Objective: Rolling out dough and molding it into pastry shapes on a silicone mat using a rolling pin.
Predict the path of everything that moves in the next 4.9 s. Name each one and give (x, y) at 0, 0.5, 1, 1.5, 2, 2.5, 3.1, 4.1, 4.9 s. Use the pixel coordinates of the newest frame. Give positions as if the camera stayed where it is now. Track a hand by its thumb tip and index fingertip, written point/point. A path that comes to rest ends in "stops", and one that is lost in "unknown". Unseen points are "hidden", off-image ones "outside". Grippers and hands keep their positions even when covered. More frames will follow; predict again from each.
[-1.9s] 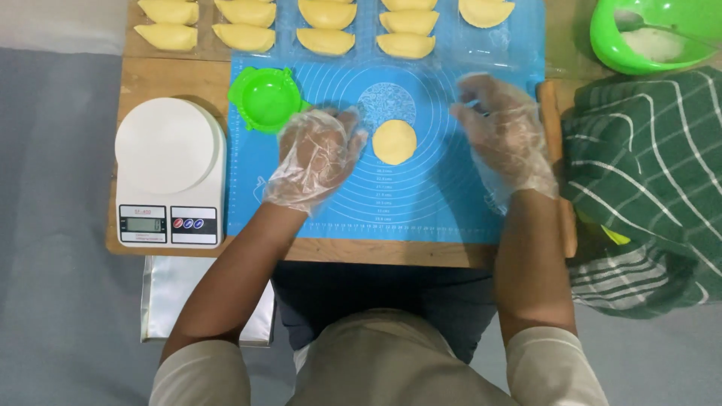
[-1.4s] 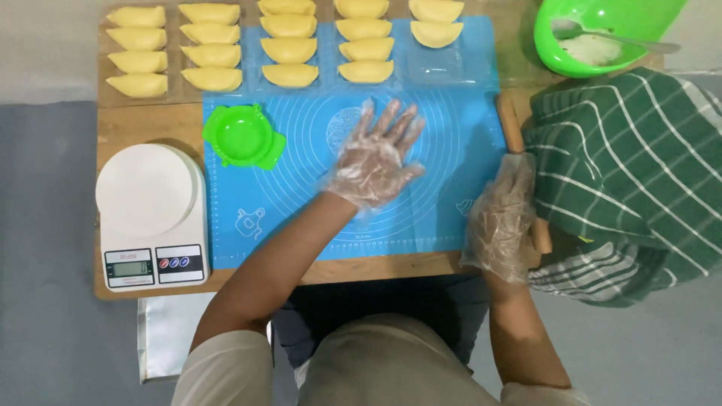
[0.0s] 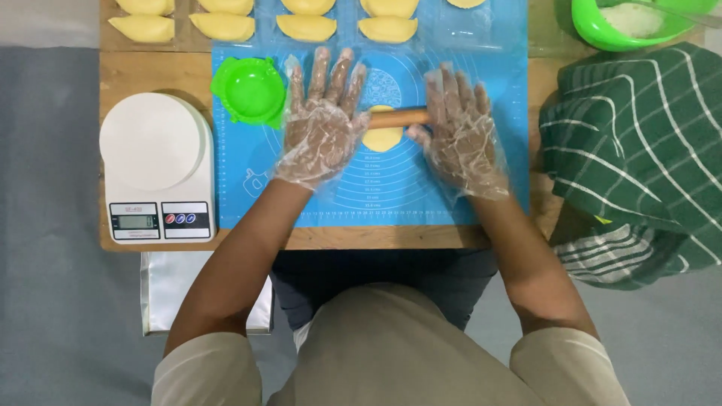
wooden rolling pin: (395, 118) (398, 155) (393, 130) (398, 109) (389, 131) (388, 107) (392, 132) (396, 139) (382, 141)
left hand: (367, 108)/(363, 61) (358, 172)/(364, 137) (367, 133)/(356, 90) (364, 99)/(359, 54) (346, 148)/(349, 109) (348, 120)/(345, 91) (357, 157)/(345, 117) (357, 152)/(349, 114) (341, 160)/(334, 127)
right hand: (409, 130)/(430, 78) (427, 187)/(434, 146) (420, 132)/(427, 96) (431, 86)/(451, 61) (416, 131)/(421, 88) (407, 102)/(430, 65) (414, 135)/(423, 91) (425, 156)/(430, 112) (411, 158)/(409, 114)

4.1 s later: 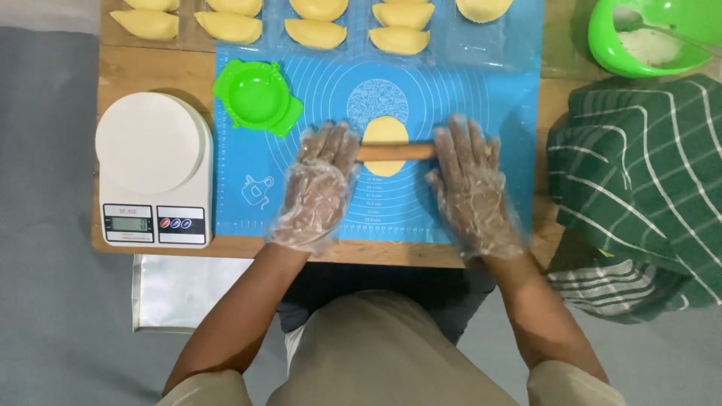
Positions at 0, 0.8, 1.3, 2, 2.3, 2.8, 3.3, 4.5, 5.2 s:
wooden rolling pin: (400, 152) (386, 155) (391, 155) (400, 172) (398, 188) (394, 171) (393, 171) (402, 137) (403, 190)
left hand: (360, 162)/(354, 124) (343, 171)/(338, 138) (345, 167)/(346, 147) (361, 164)/(370, 140) (355, 175)/(365, 157) (360, 171)/(355, 126) (356, 174)/(357, 139) (363, 143)/(361, 114) (357, 182)/(363, 158)
right hand: (429, 172)/(438, 129) (414, 173)/(416, 131) (426, 159)/(426, 138) (426, 211)/(435, 174) (444, 202)/(433, 179) (430, 173)/(433, 132) (429, 181)/(431, 159) (437, 148)/(442, 98) (437, 207)/(441, 189)

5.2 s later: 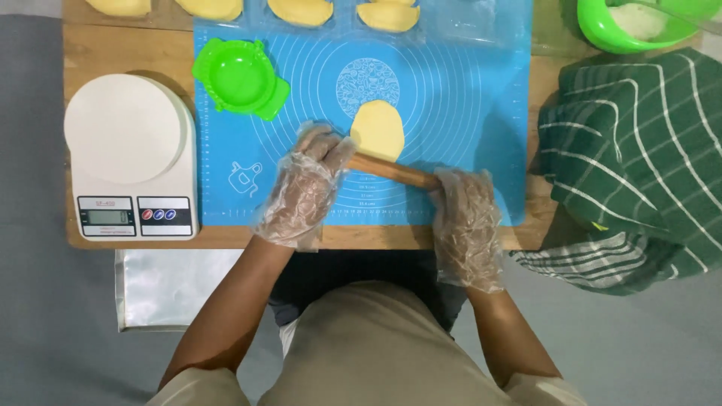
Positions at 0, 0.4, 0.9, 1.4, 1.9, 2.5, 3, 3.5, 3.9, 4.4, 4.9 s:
wooden rolling pin: (397, 173) (412, 120) (393, 135) (391, 150) (392, 170) (397, 161) (389, 126) (396, 159) (388, 168) (385, 145) (390, 169)
left hand: (349, 166)/(355, 141) (346, 78)/(364, 56) (337, 148)/(350, 103) (341, 160)/(339, 124) (334, 169)/(345, 146) (340, 172)/(354, 151) (352, 148)/(357, 112) (356, 164)/(361, 137) (340, 167)/(343, 136) (363, 144)/(339, 90) (357, 171)/(351, 122)
right hand: (432, 188)/(437, 170) (451, 152)/(459, 126) (430, 174)/(434, 138) (434, 165)/(433, 132) (431, 183)/(429, 152) (425, 160)/(434, 141) (422, 138)/(425, 92) (422, 187)/(433, 152) (425, 180)/(419, 148) (412, 145)/(425, 108) (421, 175)/(419, 142)

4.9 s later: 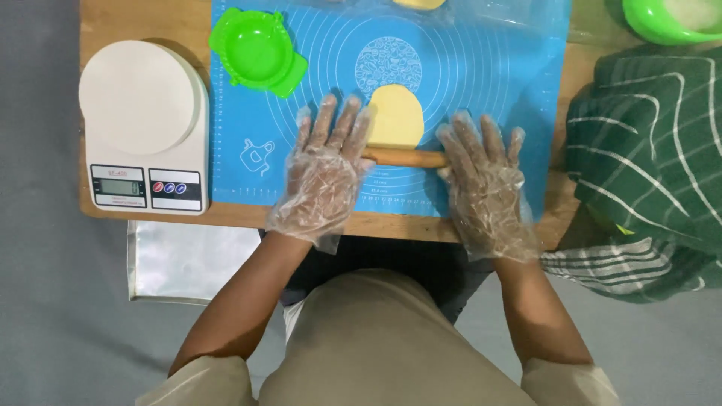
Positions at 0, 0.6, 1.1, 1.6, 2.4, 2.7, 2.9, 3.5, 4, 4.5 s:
wooden rolling pin: (408, 158) (411, 172) (419, 116) (407, 129) (395, 83) (404, 100) (406, 112) (397, 157) (425, 119) (407, 131)
left hand: (374, 158)/(371, 106) (363, 167)/(368, 130) (363, 50)/(387, 23) (378, 109)/(376, 56) (348, 93)/(347, 87) (357, 124)/(365, 97) (354, 142)/(367, 107) (339, 151)/(348, 124) (349, 63)/(363, 54) (358, 136)/(366, 94)
right hand: (440, 166)/(441, 131) (444, 183)/(440, 155) (462, 116)/(471, 85) (443, 143)/(444, 113) (428, 55)/(431, 27) (450, 91)/(444, 55) (449, 126)/(452, 90) (431, 176)/(438, 157) (464, 162)/(466, 130) (445, 155)/(448, 130)

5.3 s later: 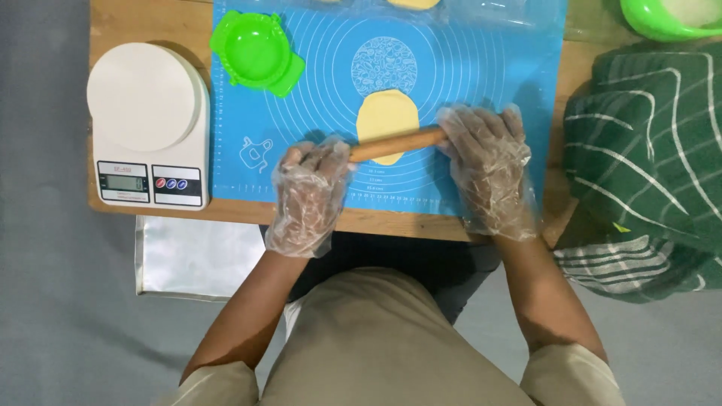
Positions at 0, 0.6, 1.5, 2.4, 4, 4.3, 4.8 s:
wooden rolling pin: (400, 143) (403, 121) (443, 157) (520, 137) (428, 121) (418, 118) (413, 123)
left hand: (347, 165)/(345, 149) (355, 138)/(357, 121) (346, 121)/(350, 100) (376, 106)/(374, 103) (389, 85)/(397, 41) (333, 86)/(356, 57) (355, 115)/(355, 77)
right hand: (438, 139)/(441, 116) (448, 117)/(442, 69) (461, 180)/(480, 159) (410, 128)/(419, 124) (425, 125)/(443, 90) (435, 129)/(431, 94) (428, 134)/(442, 96)

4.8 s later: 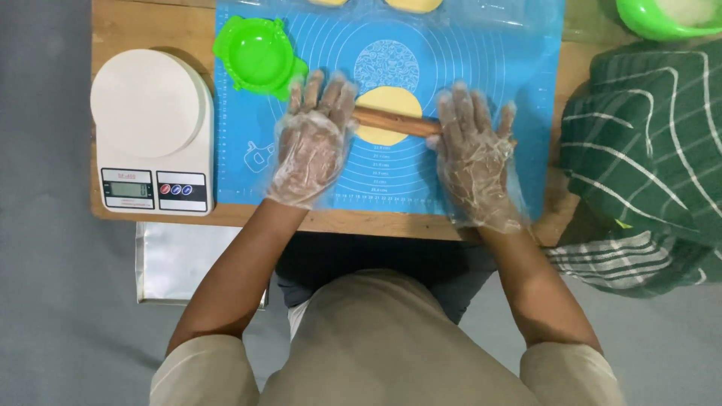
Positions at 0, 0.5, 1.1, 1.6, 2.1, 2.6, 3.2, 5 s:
wooden rolling pin: (415, 126) (396, 104) (403, 125) (400, 141) (405, 108) (402, 117) (394, 131) (399, 128)
left hand: (356, 120)/(356, 82) (349, 118)/(338, 94) (371, 114)/(375, 91) (359, 138)/(364, 113) (329, 62)/(335, 48) (301, 79)/(336, 64) (316, 120)/(330, 113) (329, 95)/(342, 69)
right hand: (429, 137)/(442, 99) (419, 108)/(425, 79) (425, 158)/(443, 110) (435, 155)/(445, 129) (442, 133)/(437, 106) (443, 130)/(439, 105) (433, 130)/(433, 107) (421, 175)/(448, 134)

